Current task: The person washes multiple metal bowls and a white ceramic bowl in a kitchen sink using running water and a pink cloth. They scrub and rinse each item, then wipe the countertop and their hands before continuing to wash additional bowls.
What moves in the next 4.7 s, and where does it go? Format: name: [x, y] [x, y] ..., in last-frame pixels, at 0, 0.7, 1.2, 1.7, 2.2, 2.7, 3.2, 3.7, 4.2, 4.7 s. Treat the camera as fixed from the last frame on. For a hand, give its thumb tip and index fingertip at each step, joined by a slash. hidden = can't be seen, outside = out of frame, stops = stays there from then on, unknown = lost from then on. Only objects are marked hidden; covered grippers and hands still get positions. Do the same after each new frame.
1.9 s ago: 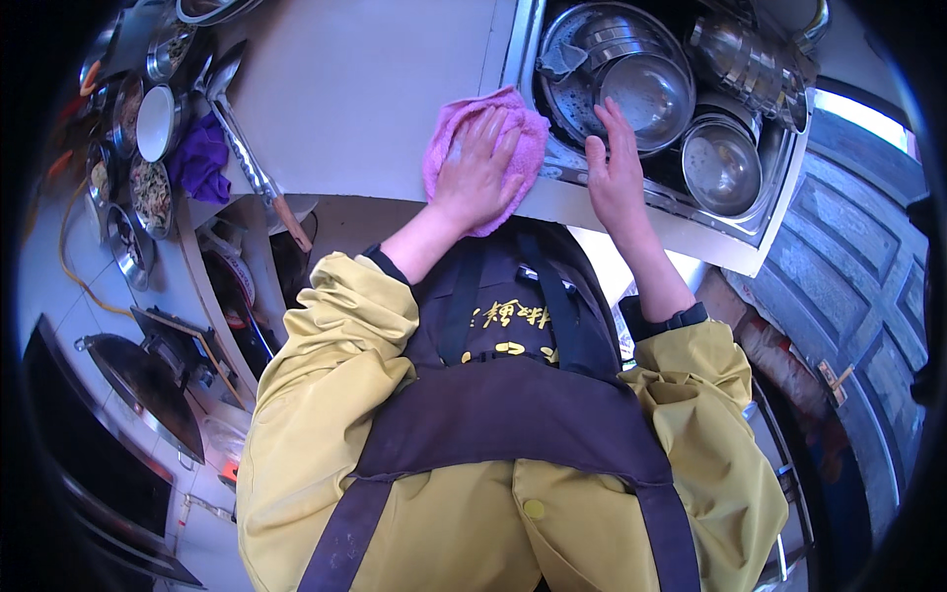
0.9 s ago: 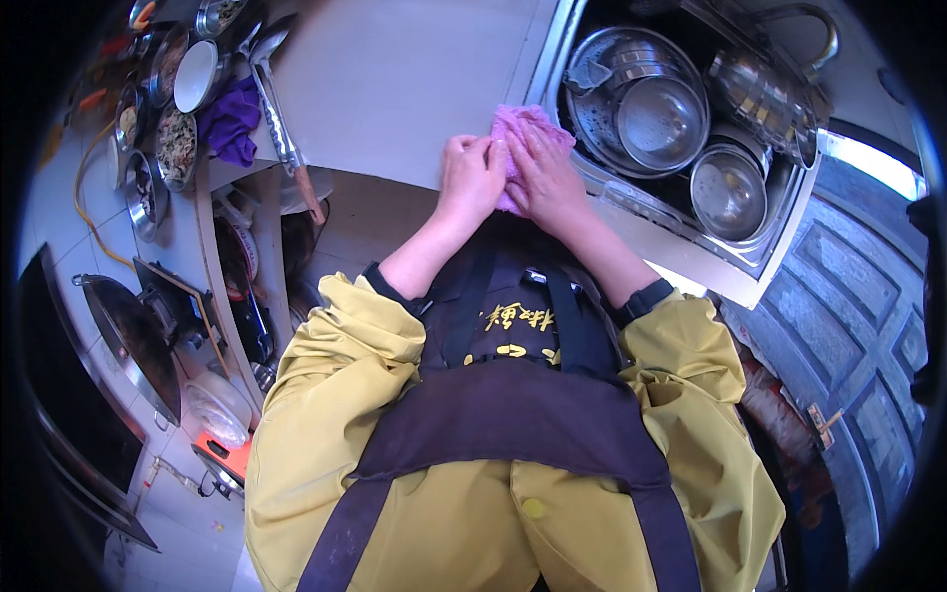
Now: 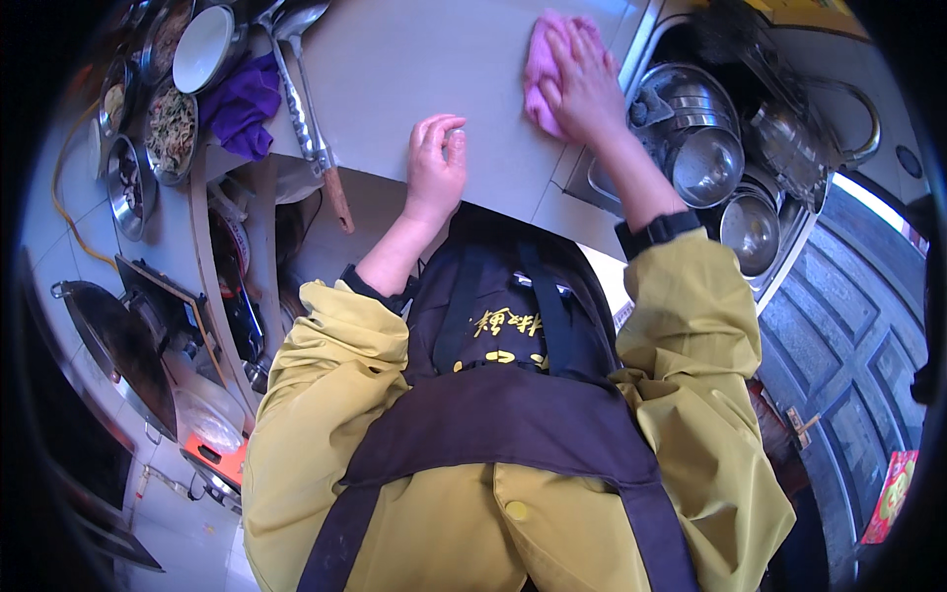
pink cloth: [562, 74] [488, 61] [438, 37] outside outside outside [634, 32] [533, 125] [400, 59] [440, 172]
left hand: [462, 135]/[461, 123] [394, 137]/[386, 123] [392, 125]/[367, 109] [409, 98]/[378, 80] [459, 28]/[411, 13] [549, 36]/[515, 1] [549, 52]/[523, 20] [494, 89]/[473, 60] [384, 160]/[371, 131] [357, 156]/[354, 131]
right hand: [538, 84]/[543, 40] [470, 86]/[466, 35] [416, 60]/[403, 13] outside outside outside [613, 30]/outside [518, 152]/[511, 101] [383, 80]/[367, 36] [443, 197]/[402, 179]

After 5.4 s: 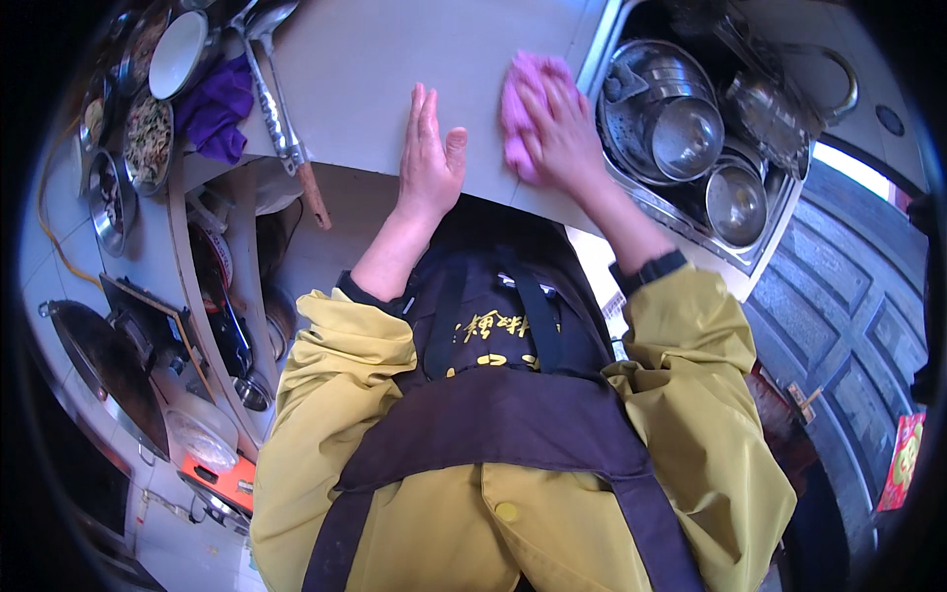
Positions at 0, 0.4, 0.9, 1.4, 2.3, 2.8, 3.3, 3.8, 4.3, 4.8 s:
pink cloth: [536, 115] [623, 211] [649, 232] [687, 98] outside stops
metal faucet handle: hidden hidden hidden hidden hidden [757, 79] [757, 79] [742, 53] [753, 60] [785, 77]
left hand: [467, 130]/[430, 91] [511, 134]/[482, 89] [537, 128]/[515, 94] [529, 97]/[507, 74] [460, 93]/[440, 78] [485, 55]/[485, 60] [663, 62]/[665, 91] [741, 67]/[738, 93] [740, 65]/[753, 90] [740, 67]/[754, 85]
right hand: [532, 130]/[527, 90] [600, 223]/[614, 188] [635, 249]/[649, 216] [694, 95]/[686, 69] outside [722, 95]/[702, 90] [783, 104]/[785, 101] [744, 68]/[750, 56] [756, 71]/[754, 59] [756, 88]/[759, 70]

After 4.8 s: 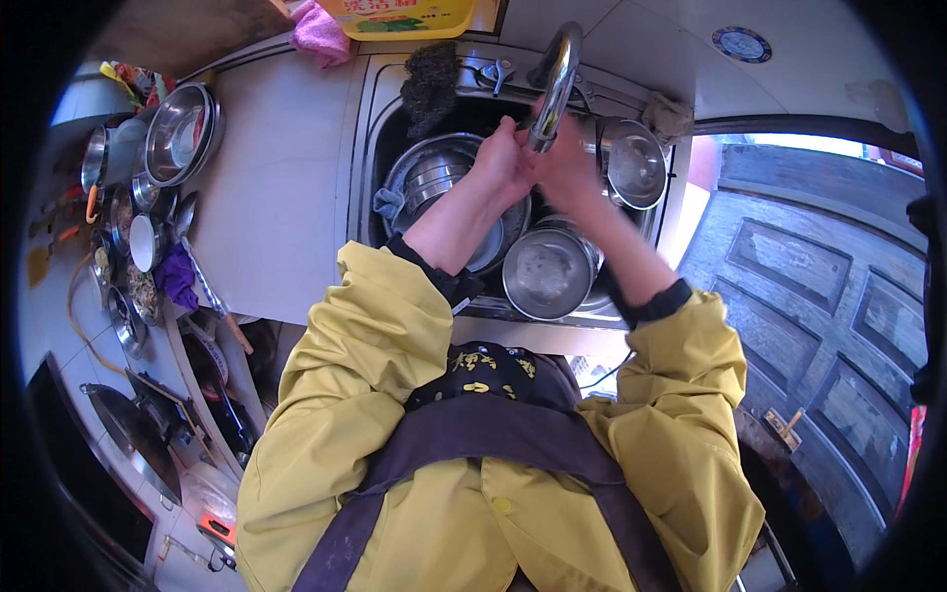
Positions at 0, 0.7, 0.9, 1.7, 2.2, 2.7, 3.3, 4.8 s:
small steel bowl: [476, 240] [476, 240] [476, 240] [476, 240] [476, 240] [476, 240] [466, 225] [507, 163]
left hand: [512, 118]/[544, 125] [485, 118]/[525, 124] [507, 122]/[538, 131] [536, 157]/[526, 146] [503, 120]/[530, 135] [467, 180]/[460, 167] [430, 228]/[419, 229] [453, 130]/[485, 139]
right hand: [532, 133]/[542, 105] [490, 121]/[487, 107] [501, 115]/[493, 107] [538, 134]/[512, 130] [527, 160]/[503, 145] [547, 212]/[544, 201] [454, 277]/[455, 261] [563, 166]/[548, 153]

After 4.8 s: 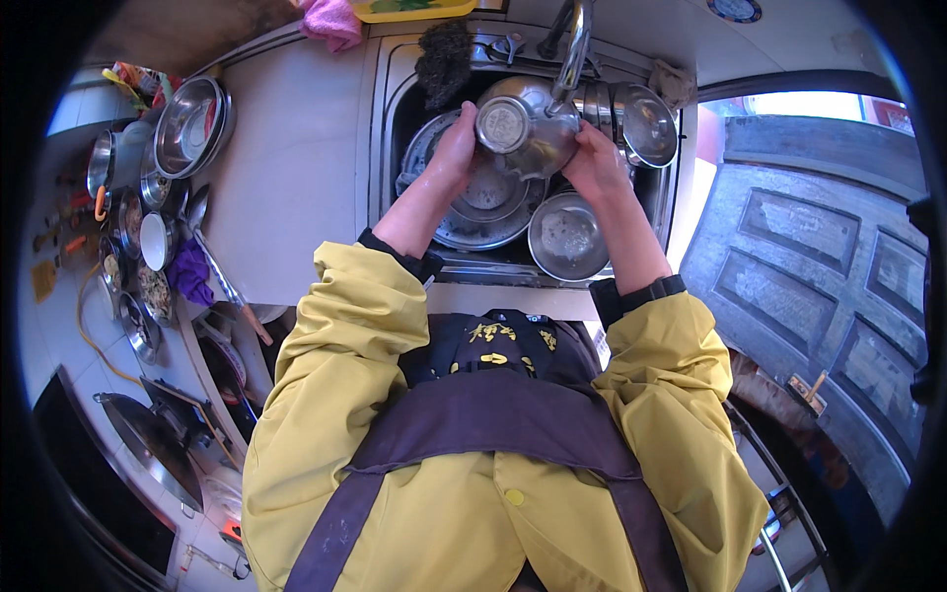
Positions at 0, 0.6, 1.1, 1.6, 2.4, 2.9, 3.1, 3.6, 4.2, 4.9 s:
small steel bowl: [525, 129] [556, 125] [536, 148] [531, 122] [519, 132] [521, 139] [511, 125] [517, 132] [521, 124] [522, 137]
left hand: [469, 102]/[500, 110] [520, 116]/[503, 93] [557, 107]/[544, 115] [560, 151]/[562, 114] [472, 111]/[488, 108] [507, 152]/[510, 144] [470, 125]/[482, 114] [493, 139]/[501, 132] [481, 126]/[493, 118] [475, 92]/[490, 101]
right hand: [579, 129]/[563, 117] [602, 146]/[592, 131] [564, 170]/[561, 159] [580, 141]/[570, 121] [584, 130]/[559, 124] [524, 121]/[522, 92] [563, 107]/[545, 97] [515, 130]/[515, 91] [546, 135]/[547, 99] [572, 110]/[553, 111]

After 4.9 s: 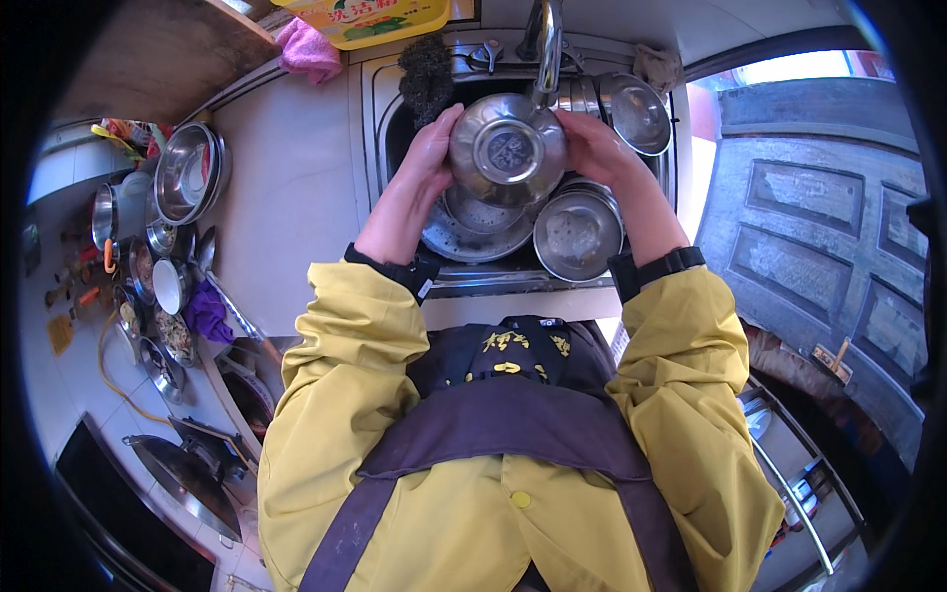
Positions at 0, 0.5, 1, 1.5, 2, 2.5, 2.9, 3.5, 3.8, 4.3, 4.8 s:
small steel bowl: [507, 149] [500, 155] [537, 114] [528, 157] [510, 122] [489, 137] [498, 143] [499, 137] [510, 141] [495, 143] [508, 138]
left hand: [460, 105]/[477, 112] [527, 109]/[525, 109] [541, 145]/[533, 103] [519, 102]/[535, 108] [517, 121]/[471, 87] [453, 130]/[460, 129] [477, 139]/[466, 134] [465, 138]/[449, 124] [477, 140]/[459, 126] [469, 143]/[463, 134] [480, 145]/[464, 140]
right hand: [559, 110]/[541, 114] [535, 124]/[517, 116] [592, 118]/[581, 107] [564, 154]/[554, 139] [527, 123]/[521, 113] [524, 178]/[503, 161] [516, 189]/[504, 168] [505, 202]/[482, 181] [505, 200]/[495, 177] [520, 190]/[502, 175] [510, 206]/[495, 192]

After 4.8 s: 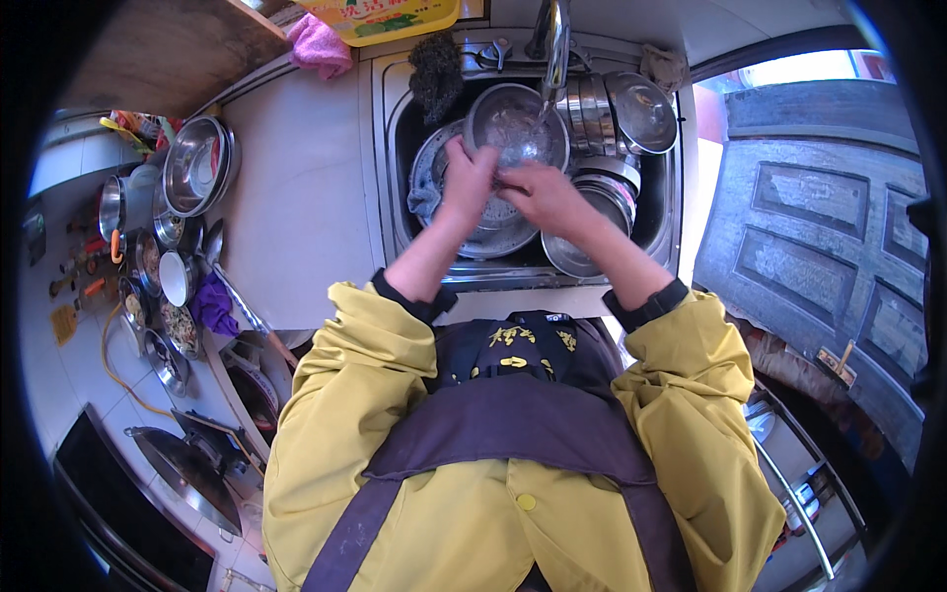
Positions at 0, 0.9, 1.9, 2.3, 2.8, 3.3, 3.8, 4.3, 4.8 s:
small steel bowl: [516, 135] [500, 139] [510, 145] [470, 172] [379, 169] [334, 144] [324, 149] stops
small steel bowl: [497, 207] [497, 207] [497, 207] [497, 207] [497, 207] [497, 207] [503, 186] [480, 176] [543, 143]
left hand: [488, 141]/[472, 136] [478, 153]/[481, 143] [469, 154]/[472, 117] [430, 176]/[426, 148] [348, 191]/[335, 177] [319, 179]/[309, 194] [434, 195]/[431, 190] [438, 190]/[437, 189] [479, 143]/[488, 141]
right hand: [518, 202]/[503, 188] [551, 174]/[528, 156] [541, 144]/[554, 102] [506, 163]/[511, 118] [417, 157]/[419, 128] [468, 145]/[469, 143] [490, 229]/[497, 204] [490, 201]/[500, 193] [602, 141]/[586, 122]

